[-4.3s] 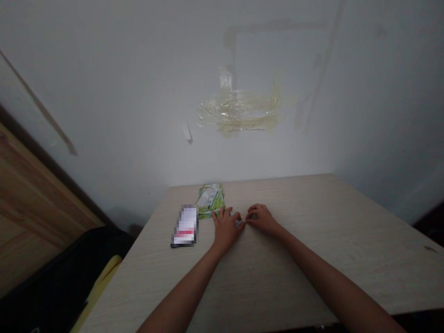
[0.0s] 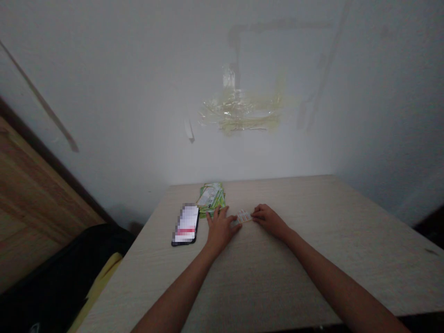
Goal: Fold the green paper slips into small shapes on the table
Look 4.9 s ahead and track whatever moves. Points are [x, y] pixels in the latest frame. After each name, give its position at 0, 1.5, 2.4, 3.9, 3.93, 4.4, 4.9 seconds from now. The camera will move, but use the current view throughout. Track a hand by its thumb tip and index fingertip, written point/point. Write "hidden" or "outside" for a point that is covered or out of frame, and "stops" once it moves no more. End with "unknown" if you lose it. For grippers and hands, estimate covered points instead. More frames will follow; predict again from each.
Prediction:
left hand: [240, 226]/[237, 218] [242, 226]/[241, 218] [242, 224]/[242, 223] [239, 219]/[241, 218] [239, 219]/[240, 218] [239, 220]/[244, 216] [244, 227]/[247, 223]

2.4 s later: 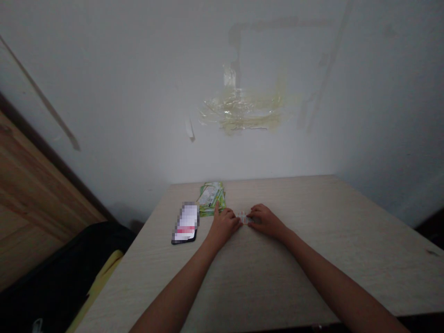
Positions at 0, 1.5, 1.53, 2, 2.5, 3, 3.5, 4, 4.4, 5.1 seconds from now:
right hand: [250, 224]/[246, 218] [251, 216]/[248, 214] [251, 216]/[248, 214] [249, 216]/[247, 215] [251, 214]/[249, 212] [249, 216]/[248, 213] [248, 217]/[248, 212] [248, 218]/[247, 212] [246, 219]/[249, 208] [247, 219]/[249, 208]

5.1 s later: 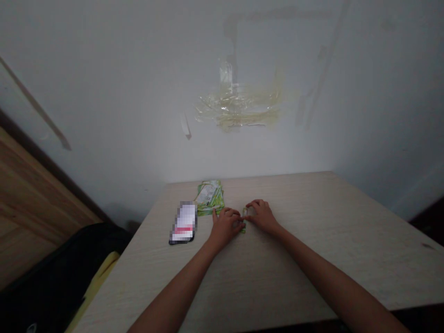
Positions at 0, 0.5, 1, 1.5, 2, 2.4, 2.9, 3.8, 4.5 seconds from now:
right hand: [246, 217]/[247, 206] [245, 218]/[247, 206] [245, 219]/[247, 207] [246, 220]/[247, 207] [245, 220]/[247, 207] [245, 223]/[246, 208] [244, 226]/[246, 208] [245, 231]/[245, 209] [248, 220]/[246, 219]

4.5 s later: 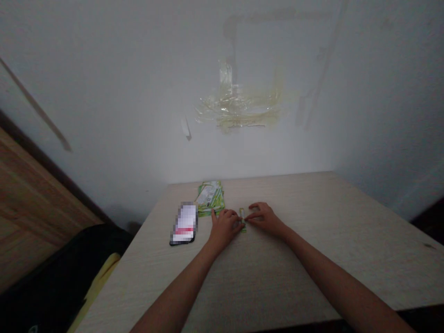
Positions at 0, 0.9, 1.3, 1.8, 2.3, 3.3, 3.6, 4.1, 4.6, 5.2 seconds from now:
right hand: [249, 220]/[247, 219] [246, 212]/[246, 210] [248, 210]/[246, 207] [246, 214]/[245, 214] [245, 215]/[244, 215] [245, 222]/[244, 221] [246, 224]/[245, 223] [247, 228]/[245, 227] [248, 231]/[246, 230] [247, 223]/[247, 223]

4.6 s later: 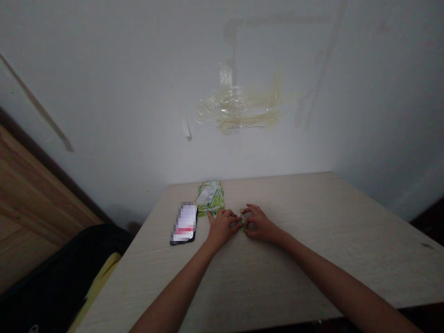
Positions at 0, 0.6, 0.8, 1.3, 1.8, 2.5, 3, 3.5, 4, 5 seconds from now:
right hand: [247, 231]/[245, 230] [246, 223]/[246, 223] [247, 221]/[246, 221] [245, 215]/[245, 214] [245, 211]/[244, 209] [245, 212]/[244, 209] [245, 212]/[244, 209] [246, 213]/[244, 210] stops

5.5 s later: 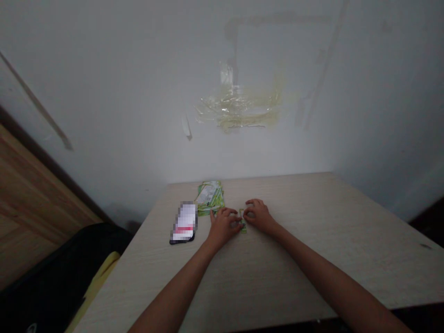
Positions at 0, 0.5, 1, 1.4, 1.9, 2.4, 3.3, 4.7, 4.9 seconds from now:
left hand: [242, 227]/[242, 221] [242, 227]/[242, 221] [242, 227]/[242, 221] [241, 226]/[241, 220] [241, 226]/[240, 219] [240, 226]/[237, 217] [241, 223]/[239, 211] [243, 221]/[241, 215] [243, 221]/[241, 214]
right hand: [246, 217]/[244, 215] [246, 220]/[245, 220] [247, 227]/[245, 226] [247, 231]/[246, 229] [248, 234]/[247, 231] [248, 220]/[247, 220] [247, 216]/[247, 217] stops

